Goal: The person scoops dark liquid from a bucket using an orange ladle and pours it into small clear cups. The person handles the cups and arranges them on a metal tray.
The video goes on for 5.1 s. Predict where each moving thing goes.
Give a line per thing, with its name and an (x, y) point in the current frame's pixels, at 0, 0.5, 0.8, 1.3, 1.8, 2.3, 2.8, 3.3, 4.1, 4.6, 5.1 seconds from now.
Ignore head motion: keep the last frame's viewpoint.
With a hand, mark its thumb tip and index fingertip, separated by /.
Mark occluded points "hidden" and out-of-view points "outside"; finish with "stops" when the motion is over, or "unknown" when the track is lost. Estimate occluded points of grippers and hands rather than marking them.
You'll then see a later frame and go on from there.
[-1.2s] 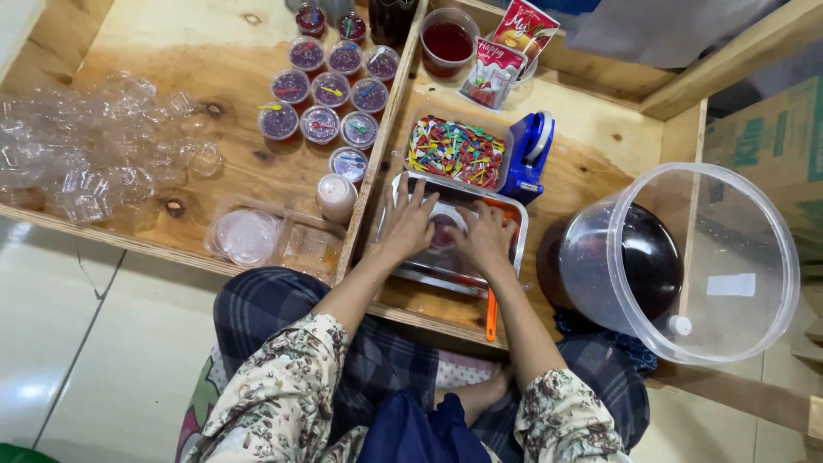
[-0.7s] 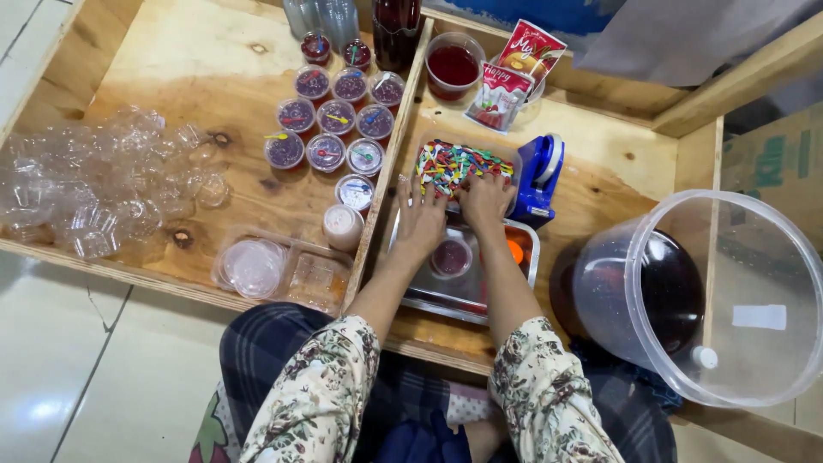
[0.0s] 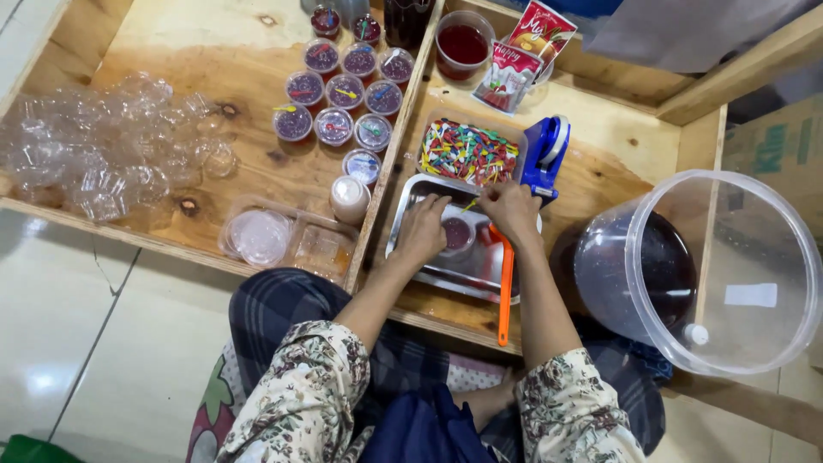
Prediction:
lidded cup of dark liquid: (455, 237) (453, 236) (448, 222) (298, 148) (305, 155) (303, 162) stops
tiny yellow spoon: (472, 202) (454, 236) (443, 231) (280, 158) (300, 153) (304, 159) stops
stack of clear plastic cups: (348, 198) (348, 198) (348, 198) (348, 198) (348, 198) (341, 191) (346, 197) (337, 200) (341, 201) (351, 188) (448, 206)
left hand: (438, 228)/(448, 198) (456, 256)/(449, 211) (452, 249)/(442, 197) (325, 168)/(291, 117) (322, 176)/(301, 136) (332, 175)/(302, 138) (330, 179)/(331, 190) (320, 180)/(323, 193) (321, 178)/(315, 193) (323, 157)/(328, 179) (418, 198)/(421, 186)
right hand: (482, 199)/(486, 204) (473, 231)/(472, 224) (462, 220)/(464, 207) (338, 139)/(345, 140) (340, 145)/(352, 153) (318, 209)/(328, 165) (338, 222)/(333, 173) (329, 224)/(331, 176) (329, 224)/(334, 174) (332, 206)/(365, 157) (422, 217)/(473, 181)

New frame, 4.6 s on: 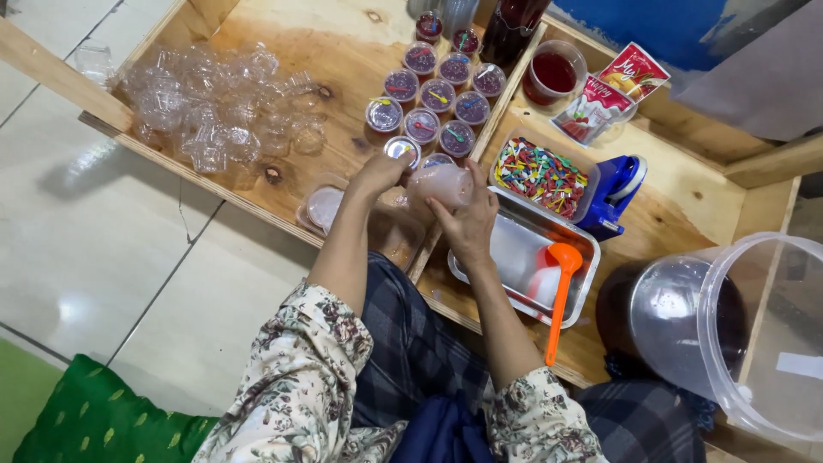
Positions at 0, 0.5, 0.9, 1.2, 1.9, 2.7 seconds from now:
stack of clear plastic cups: (441, 186) (525, 223) (510, 213) (541, 209) (511, 208) (569, 248)
single empty clear cup: hidden hidden hidden (497, 226) (486, 232) (516, 226)
left hand: (417, 154)/(412, 175) (501, 209)/(501, 199) (487, 214)/(489, 210) (488, 217)/(487, 212) (471, 239)/(477, 233) (557, 290)/(549, 222)
right hand: (424, 200)/(469, 160) (506, 227)/(565, 202) (493, 217)/(541, 189) (512, 211)/(578, 188) (496, 218)/(534, 181) (584, 259)/(598, 230)

